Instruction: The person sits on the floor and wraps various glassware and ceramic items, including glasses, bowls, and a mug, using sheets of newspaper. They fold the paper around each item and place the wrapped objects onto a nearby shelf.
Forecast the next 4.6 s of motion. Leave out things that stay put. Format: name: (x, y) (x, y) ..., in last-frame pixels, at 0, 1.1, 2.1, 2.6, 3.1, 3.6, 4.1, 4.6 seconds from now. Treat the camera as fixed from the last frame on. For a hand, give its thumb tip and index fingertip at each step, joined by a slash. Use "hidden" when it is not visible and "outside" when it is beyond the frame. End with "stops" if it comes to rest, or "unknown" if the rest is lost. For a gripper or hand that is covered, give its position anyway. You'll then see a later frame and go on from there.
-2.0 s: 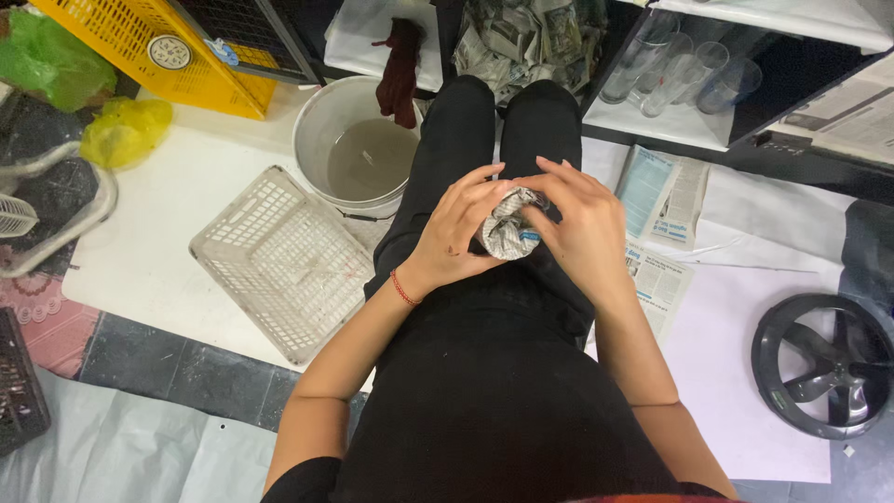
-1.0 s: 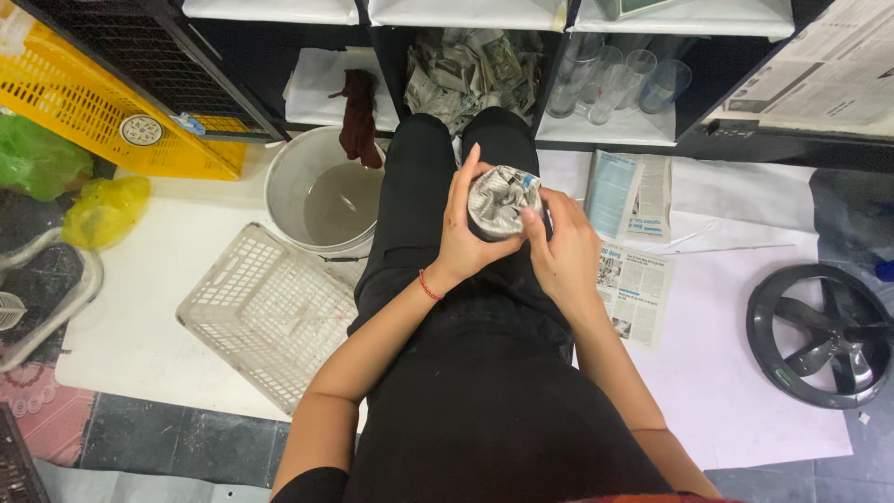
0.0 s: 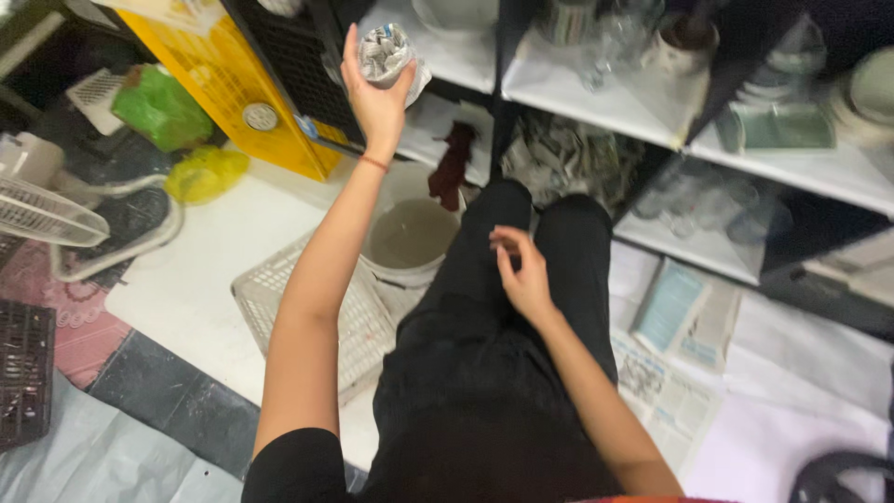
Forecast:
crumpled newspaper sheet: hidden hidden (550, 166) (578, 158) (558, 195) (515, 169) (507, 194) (582, 196)
right hand: (501, 249)/(499, 232) (478, 124)/(490, 96) (566, 151)/(576, 148) (630, 183)/(639, 184) (571, 202)/(603, 166) (575, 223)/(583, 217) (557, 251)/(572, 242) (682, 222)/(678, 212)

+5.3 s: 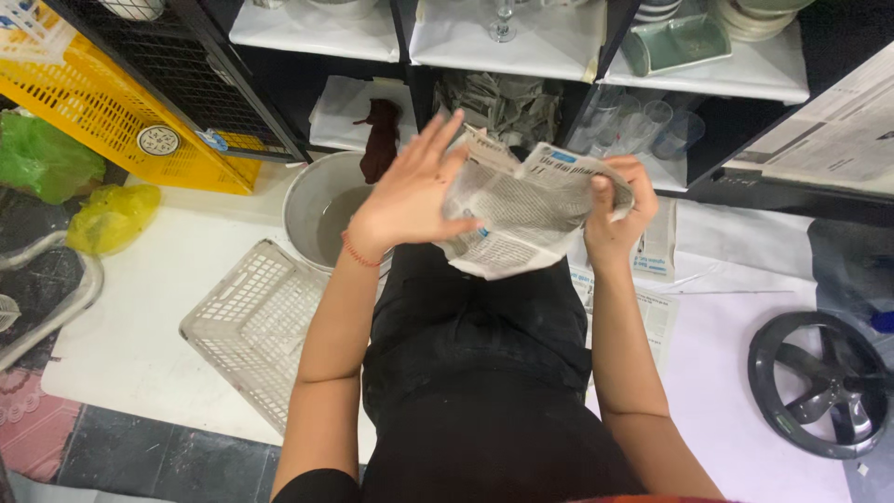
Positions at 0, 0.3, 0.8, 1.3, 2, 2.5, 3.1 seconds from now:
crumpled newspaper sheet: (524, 203) (514, 196) (497, 158) (474, 154) (479, 197) (480, 202) (537, 192)
left hand: (480, 219)/(476, 127) (494, 175)/(489, 148) (464, 140)/(447, 111) (448, 144)/(455, 135) (382, 131)/(458, 162) (461, 173)/(466, 177) (525, 161)/(543, 167)
right hand: (594, 175)/(601, 181) (568, 199)/(609, 184) (531, 159)/(579, 135) (507, 181)/(519, 126) (521, 182)/(513, 155) (515, 203)/(529, 151) (701, 91)/(708, 81)

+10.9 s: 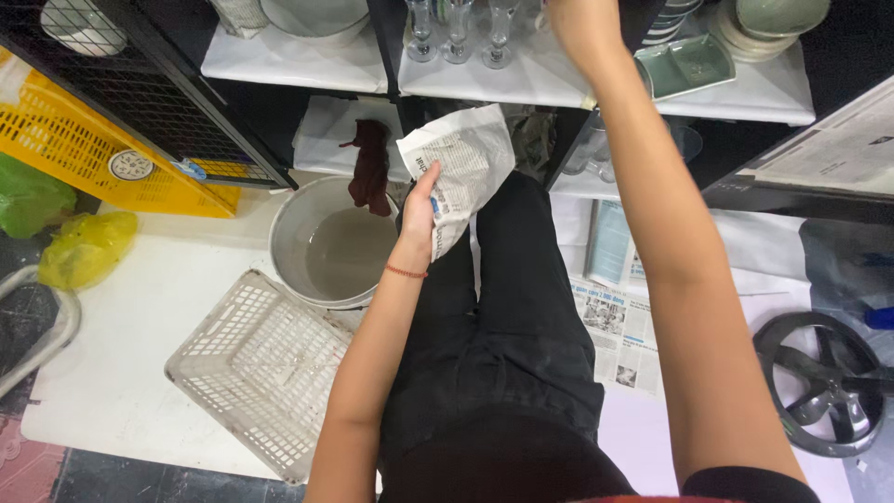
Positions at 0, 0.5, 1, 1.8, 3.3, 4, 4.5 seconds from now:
crumpled newspaper sheet: (460, 168) (458, 189) (430, 245) (400, 235) (402, 233) (399, 243) (422, 242)
small clear drinking glass: hidden (507, 248) (491, 268) (439, 302) (440, 313) (417, 320) (430, 305)
left hand: (436, 165)/(455, 157) (430, 219)/(451, 205) (373, 251)/(427, 230) (387, 278)/(413, 242) (417, 304)/(425, 262) (360, 298)/(416, 264) (393, 295)/(418, 279)

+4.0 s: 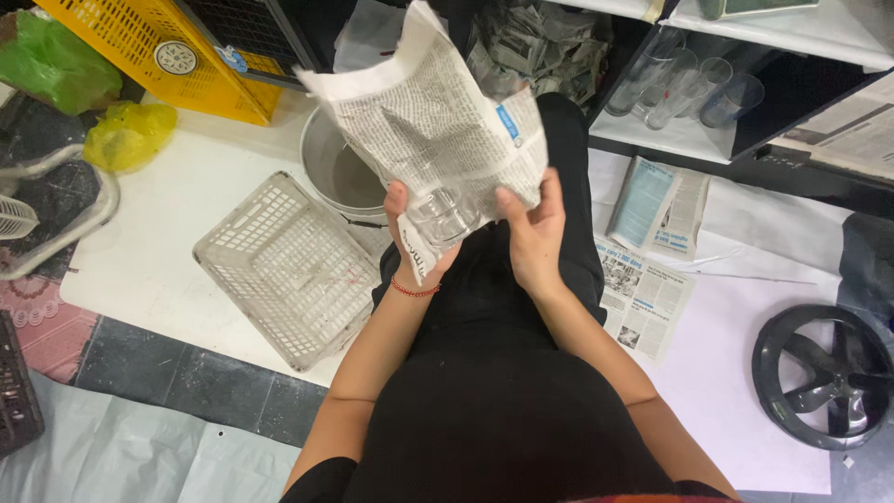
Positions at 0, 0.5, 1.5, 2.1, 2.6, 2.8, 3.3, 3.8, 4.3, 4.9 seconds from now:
crumpled newspaper sheet: (433, 137) (456, 140) (443, 145) (422, 138) (443, 145) (446, 142) (451, 136) (436, 137) (471, 128) (495, 176)
small clear drinking glass: (440, 219) (454, 212) (457, 206) hidden hidden hidden hidden hidden hidden (492, 214)
left hand: (388, 185)/(447, 165) (419, 195)/(445, 187) (452, 186)/(435, 169) (460, 184)/(420, 160) (488, 194)/(445, 177) (490, 190)/(444, 172) (491, 185)/(444, 160) (406, 205)/(462, 172) (499, 230)/(457, 147) (475, 244)/(481, 200)
right hand: (500, 193)/(513, 170) (543, 194)/(610, 173) (552, 227)/(544, 201) (476, 219)/(501, 208) (517, 205)/(532, 204) (547, 194)/(545, 195) (513, 222)/(515, 209) (446, 286)/(456, 208) (502, 246)/(477, 221) (574, 193)/(541, 171)

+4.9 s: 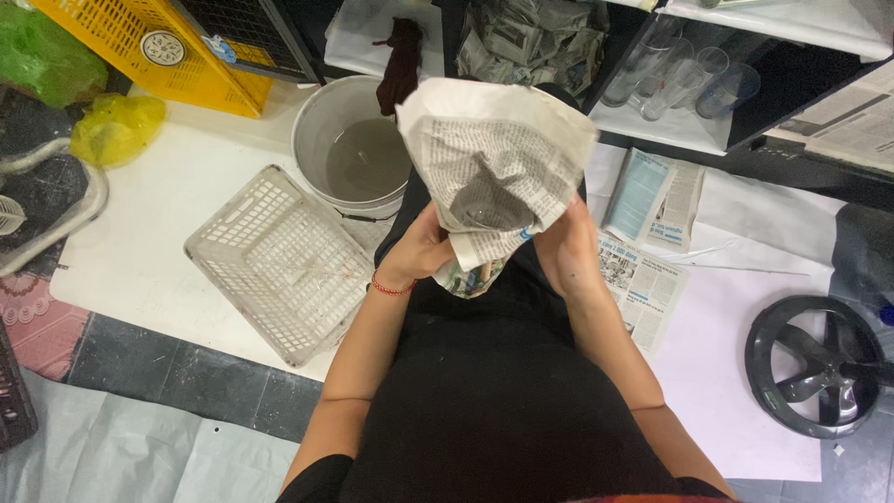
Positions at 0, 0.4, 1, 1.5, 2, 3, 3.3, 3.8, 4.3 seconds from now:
crumpled newspaper sheet: (492, 170) (479, 167) (483, 189) (504, 173) (490, 177) (475, 222) (471, 218) (491, 226) (499, 223)
small clear drinking glass: (487, 210) (480, 207) (477, 231) (476, 209) (488, 194) hidden hidden hidden hidden
left hand: (470, 240)/(477, 195) (461, 246)/(462, 178) (456, 262)/(464, 196) (458, 249)/(433, 156) (490, 233)/(449, 149) (508, 272)/(449, 190) (514, 262)/(484, 172) (514, 242)/(487, 185) (524, 245)/(490, 220)
right hand: (573, 190)/(539, 166) (568, 204)/(552, 167) (554, 236)/(536, 160) (571, 193)/(601, 147) (531, 236)/(555, 210) (519, 235)/(519, 227) (498, 287)/(507, 231) (522, 239)/(521, 218) (522, 243)/(525, 231)

